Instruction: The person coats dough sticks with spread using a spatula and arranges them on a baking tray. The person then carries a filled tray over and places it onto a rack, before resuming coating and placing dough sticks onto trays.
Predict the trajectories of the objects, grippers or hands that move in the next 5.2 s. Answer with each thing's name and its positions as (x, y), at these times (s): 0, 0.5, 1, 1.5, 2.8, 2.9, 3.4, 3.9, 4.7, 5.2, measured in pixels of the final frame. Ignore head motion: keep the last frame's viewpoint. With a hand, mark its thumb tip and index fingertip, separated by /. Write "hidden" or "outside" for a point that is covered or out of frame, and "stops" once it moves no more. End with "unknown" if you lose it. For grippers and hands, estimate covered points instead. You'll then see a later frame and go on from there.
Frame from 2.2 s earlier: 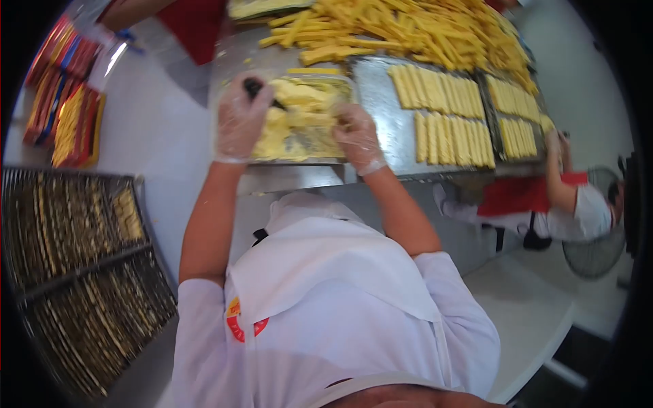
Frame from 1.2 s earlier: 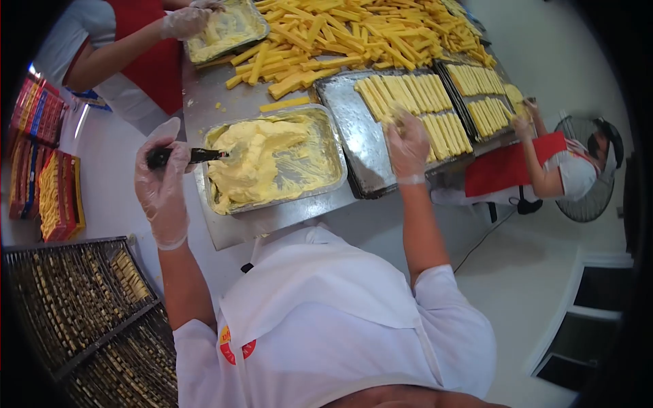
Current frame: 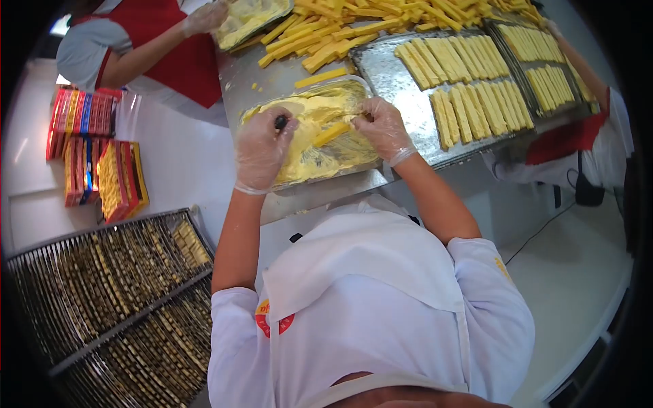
black-handled spatula: (283, 123) (280, 122) (279, 130) (286, 127) (271, 134) (273, 134) (265, 142) (255, 151) (217, 165) (271, 135)
yellow dough stick: (333, 133) (319, 134) (321, 133) (320, 135) (324, 137) (325, 139) (389, 76) (397, 68) stops
yellow dough stick: hidden hidden hidden hidden hidden hidden hidden hidden (355, 9) (334, 131)
left hand: (294, 122)/(285, 118) (265, 114)/(261, 112) (270, 120)/(265, 123) (275, 114)/(270, 116) (282, 128)/(272, 129) (282, 130)/(273, 130) (268, 133)/(261, 133) (252, 144)/(245, 141) (213, 162)/(204, 158) (282, 134)/(272, 132)
right hand: (355, 119)/(355, 109) (344, 122)/(345, 112) (351, 128)/(348, 115) (354, 130)/(350, 100) (353, 142)/(351, 130) (355, 141)/(356, 130) (408, 100)/(412, 98) (410, 83)/(413, 83) (359, 11)/(350, 5) (362, 128)/(350, 116)

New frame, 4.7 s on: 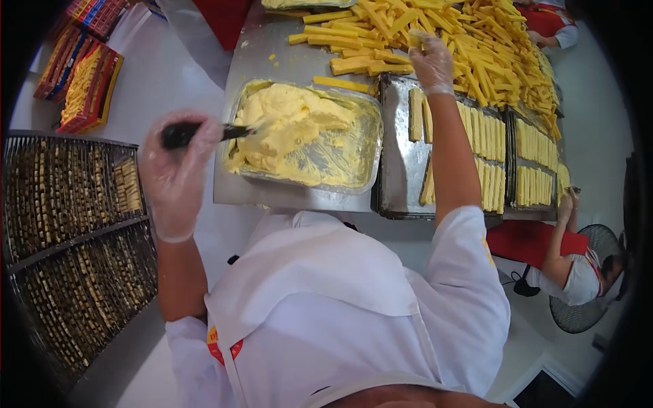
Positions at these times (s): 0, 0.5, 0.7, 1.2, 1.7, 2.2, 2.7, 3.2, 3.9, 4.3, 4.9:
black-handled spatula: (216, 133) (285, 124) (288, 127) (282, 126) (300, 125) (295, 120) (288, 124) (300, 122) (269, 119) (274, 133) (273, 135)
yellow dough stick: (416, 43) (336, 139) (329, 137) (325, 135) (324, 135) (322, 134) (322, 137) (320, 135) (318, 137) (385, 116) (407, 103)
left hand: (213, 127)/(204, 117) (297, 129)/(287, 122) (304, 130)/(296, 123) (275, 110)/(271, 108) (309, 111)/(303, 108) (289, 103)/(283, 100) (301, 115)/(291, 112) (304, 107)/(299, 102) (283, 121)/(275, 116) (283, 130)/(275, 124) (281, 126)/(271, 121)
right hand: (419, 47)/(414, 36) (363, 154)/(358, 137) (358, 152)/(357, 134) (355, 148)/(355, 136) (352, 152)/(355, 137) (354, 148)/(357, 126) (352, 149)/(351, 135) (349, 150)/(369, 107) (342, 156)/(338, 140) (406, 146)/(411, 136) (413, 132)/(420, 127)

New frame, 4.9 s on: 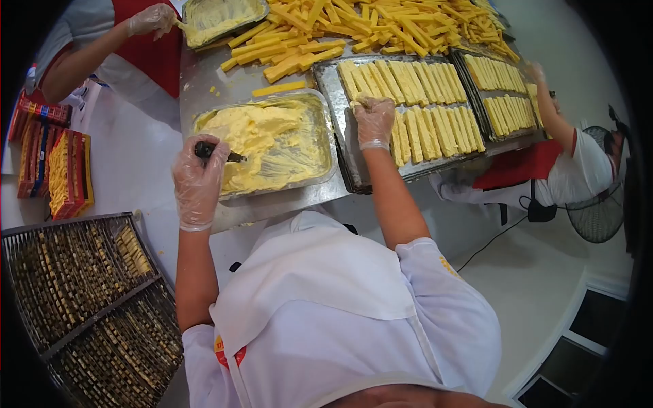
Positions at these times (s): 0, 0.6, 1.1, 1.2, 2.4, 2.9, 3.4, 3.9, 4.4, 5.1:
black-handled spatula: (221, 154) (202, 163) (243, 169) (233, 160) (227, 137) (230, 142) (258, 150) (254, 148) (257, 144) (221, 148)
pair of yellow dough sticks: hidden (278, 76) (270, 83) (271, 81) (295, 128) (293, 134) (278, 156) (272, 157) stops
yellow dough stick: (280, 89) (280, 89) (273, 90) (273, 89) (288, 144) (294, 148) hidden hidden hidden hidden
left hand: (225, 144)/(216, 143) (204, 153)/(195, 152) (248, 169)/(243, 159) (242, 162)/(235, 154) (242, 136)/(233, 132) (237, 138)/(228, 132) (260, 144)/(249, 141) (255, 145)/(244, 138) (254, 138)/(244, 131) (230, 144)/(222, 141)
right hand: (359, 106)/(364, 98) (299, 78)/(297, 75) (291, 71)/(290, 69) (292, 70)/(289, 68) (327, 130)/(324, 113) (318, 129)/(319, 115) (304, 156)/(305, 149) (299, 156)/(302, 146) (305, 160)/(306, 122) (302, 161)/(299, 144)

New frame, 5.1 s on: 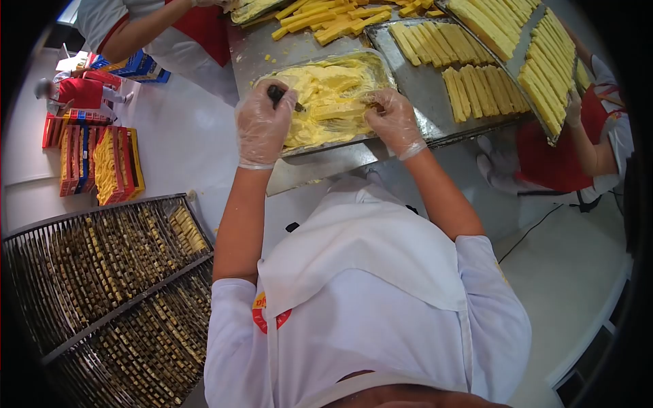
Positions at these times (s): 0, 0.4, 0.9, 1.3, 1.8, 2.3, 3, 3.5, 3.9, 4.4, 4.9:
black-handled spatula: (287, 100) (312, 86) (306, 96) (282, 99) (273, 114) (336, 161) (332, 149) stops
metal baking tray filled with coated sticks: (520, 46) (520, 46) (520, 46) (520, 46) (520, 46) (520, 46) (520, 46) (528, 47) (507, 36) (407, 38) (326, 46)
pair of yellow dough sticks: (338, 108) (337, 113) (336, 117) (339, 112) (399, 45) (401, 45) (401, 45) (401, 45) hidden hidden hidden
left hand: (297, 93)/(288, 91) (308, 77)/(303, 75) (297, 85)/(291, 83) (285, 93)/(277, 90) (275, 108)/(268, 107) (334, 167)/(343, 150) (512, 100)/(501, 90) (517, 88)/(521, 84) (524, 136)/(534, 133) (456, 203)/(446, 164) (386, 144)/(354, 115)
right hand: (368, 112)/(363, 96) (369, 114)/(369, 75) (373, 114)/(374, 77) (368, 122)/(363, 109) (409, 60)/(411, 56) (426, 89)/(427, 77) (523, 179)/(523, 168) (550, 180)/(549, 169) (576, 155)/(563, 132) (533, 57)/(516, 47) (406, 16)/(392, 10)

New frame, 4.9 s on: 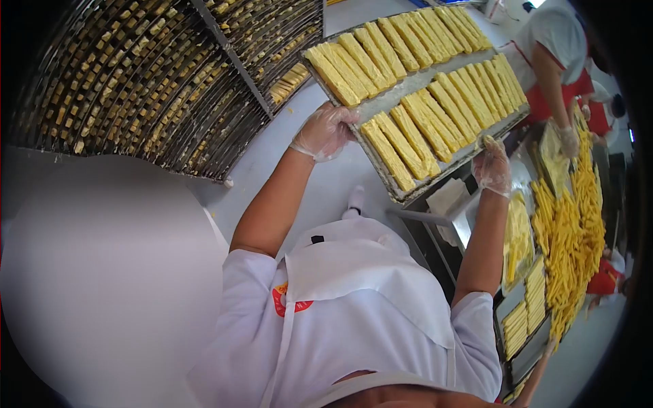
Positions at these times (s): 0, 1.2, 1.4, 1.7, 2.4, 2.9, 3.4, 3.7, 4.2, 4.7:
metal baking tray filled with coated sticks: (423, 84) (431, 119) (433, 121) (433, 123) (424, 126) (402, 100) hidden hidden hidden hidden
left hand: (354, 113)/(369, 96) (376, 138)/(377, 132) (377, 138)/(376, 132) (376, 138)/(376, 133) (370, 135)/(370, 129) (305, 192)/(301, 186) (264, 243)/(267, 235) (307, 184)/(317, 180) (432, 271)/(446, 252) unknown
right hand: (489, 140)/(488, 128) (457, 155)/(461, 149) (459, 156)/(463, 150) (458, 156)/(461, 151) (454, 156)/(457, 153) (420, 114)/(424, 104) (464, 224)/(465, 221) (550, 297)/(561, 282) unknown

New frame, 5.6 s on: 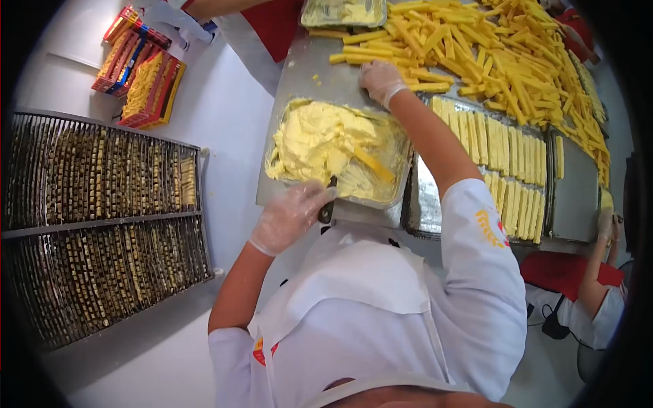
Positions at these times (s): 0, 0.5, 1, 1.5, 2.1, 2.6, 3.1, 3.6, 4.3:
black-handled spatula: (329, 199) (299, 141) (297, 130) (306, 141) (326, 137) (308, 133) (331, 145) (313, 135) (292, 128)
yellow dough stick: (373, 164) (373, 164) (356, 159) (349, 164) hidden hidden hidden hidden hidden
small bunch of yellow dough sticks: hidden (386, 50) (349, 149) (343, 159) (352, 159) (344, 157) (354, 163) (343, 165) (333, 171)
left hand: (313, 211)/(334, 192) (296, 149)/(294, 139) (294, 144)/(288, 137) (306, 157)/(300, 149) (323, 156)/(314, 143) (301, 146)/(297, 140) (322, 159)/(314, 149) (299, 153)/(295, 144) (285, 141)/(282, 136)
right hand: (370, 86)/(368, 85) (390, 61)/(389, 47) (367, 166)/(368, 157) (365, 180)/(361, 158) (364, 176)/(368, 146) (362, 171)/(367, 147) (368, 174)/(375, 146) (354, 179)/(359, 147) (355, 186)/(362, 147)

